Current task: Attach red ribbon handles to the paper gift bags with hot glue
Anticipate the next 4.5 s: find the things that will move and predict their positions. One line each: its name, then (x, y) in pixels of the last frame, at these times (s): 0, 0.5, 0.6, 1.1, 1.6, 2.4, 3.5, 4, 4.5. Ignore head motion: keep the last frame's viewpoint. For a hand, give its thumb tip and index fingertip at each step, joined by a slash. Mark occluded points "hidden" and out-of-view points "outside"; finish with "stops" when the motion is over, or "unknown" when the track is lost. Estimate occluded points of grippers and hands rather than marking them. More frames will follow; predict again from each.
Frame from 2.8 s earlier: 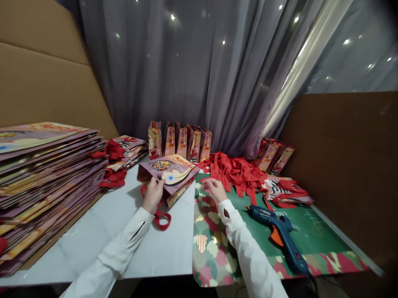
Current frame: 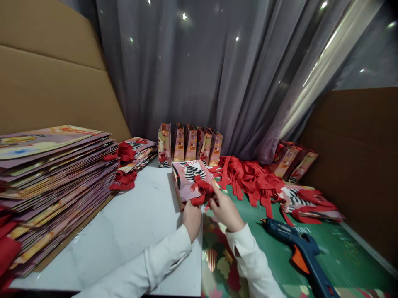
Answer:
pink printed paper gift bag: (193, 182) (187, 181) (187, 182) (188, 180) (187, 176) (189, 176) (191, 177) (192, 175) (194, 176)
red ribbon strip: (213, 201) (213, 215) (215, 223) (213, 225) (205, 232) (202, 235) (198, 235) stops
left hand: (200, 210)/(202, 208) (208, 207)/(206, 201) (205, 211)/(202, 205) (204, 202)/(200, 197) (192, 197)/(198, 191) (194, 200)/(194, 200) (199, 204)/(200, 197) (196, 198)/(201, 187) (198, 200)/(202, 192)
right hand: (213, 202)/(210, 182) (189, 188)/(187, 180) (189, 179)/(189, 175) (206, 211)/(204, 203) (191, 209)/(194, 206) (195, 199)/(199, 204) (195, 202)/(198, 208) stops

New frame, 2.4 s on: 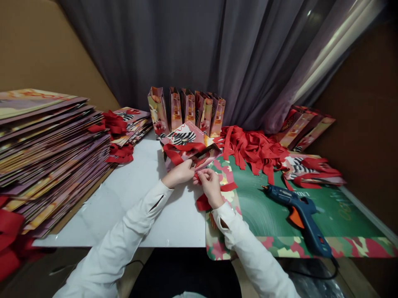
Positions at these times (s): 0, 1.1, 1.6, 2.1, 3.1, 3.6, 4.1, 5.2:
red ribbon strip: (204, 200) (200, 200) (199, 201) (200, 201) (238, 221) (201, 197) stops
left hand: (194, 171)/(195, 170) (200, 174)/(201, 167) (196, 169)/(201, 158) (199, 171)/(202, 163) (194, 167)/(199, 155) stops
right hand: (195, 170)/(200, 174) (195, 172)/(199, 178) (196, 174)/(201, 179) (196, 174)/(200, 179) (319, 258)/(322, 255) (314, 278)/(318, 287) (249, 288)/(245, 288) (204, 177)/(204, 179)

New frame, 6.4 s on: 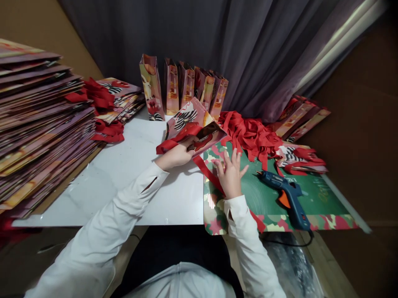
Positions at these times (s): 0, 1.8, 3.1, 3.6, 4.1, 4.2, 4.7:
pink printed paper gift bag: (193, 127) (194, 139) stops
right hand: (217, 159)/(221, 151) (326, 247)/(289, 218) outside/(318, 252) outside/(310, 250) outside/(317, 246) (370, 297)/(322, 245) (359, 295)/(315, 245)

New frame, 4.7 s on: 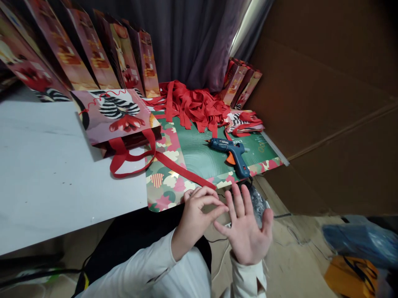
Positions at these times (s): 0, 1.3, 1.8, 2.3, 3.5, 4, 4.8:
red ribbon strip: (180, 171) (180, 171) (180, 171) (180, 171) (180, 171) (180, 171) (158, 160)
left hand: (226, 204)/(223, 209) (254, 261)/(266, 232) (209, 217)/(217, 198) (219, 285)/(247, 234) (220, 221)/(240, 236) (247, 260)/(258, 254) (125, 168)/(124, 174)
right hand: (270, 210)/(245, 187) (259, 210)/(239, 195) (284, 206)/(273, 182) (247, 196)/(246, 173) (244, 251)/(229, 268) (184, 224)/(178, 223) (167, 165)/(169, 162)

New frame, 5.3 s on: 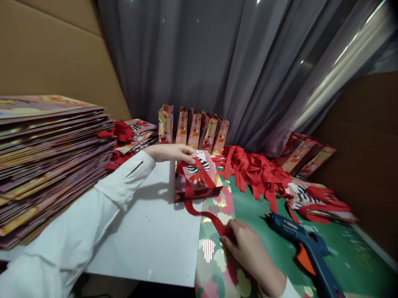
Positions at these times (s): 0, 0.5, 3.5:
red ribbon strip: (215, 220) (217, 222) (229, 251)
left hand: (198, 165)/(189, 163) (169, 157)/(167, 159) (206, 195)/(204, 188)
right hand: (228, 236)/(228, 236) (226, 235)/(228, 239) (259, 268)/(265, 275)

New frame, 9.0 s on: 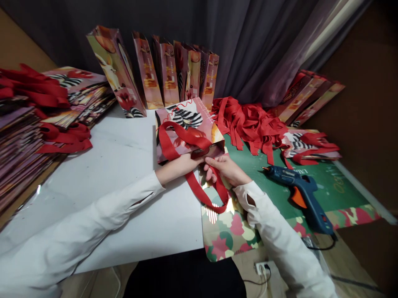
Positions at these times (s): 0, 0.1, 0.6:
left hand: (208, 155)/(207, 159) (208, 154)/(208, 156) (182, 167)/(184, 165)
right hand: (204, 158)/(205, 170) (204, 157)/(205, 169) (209, 154)/(211, 155)

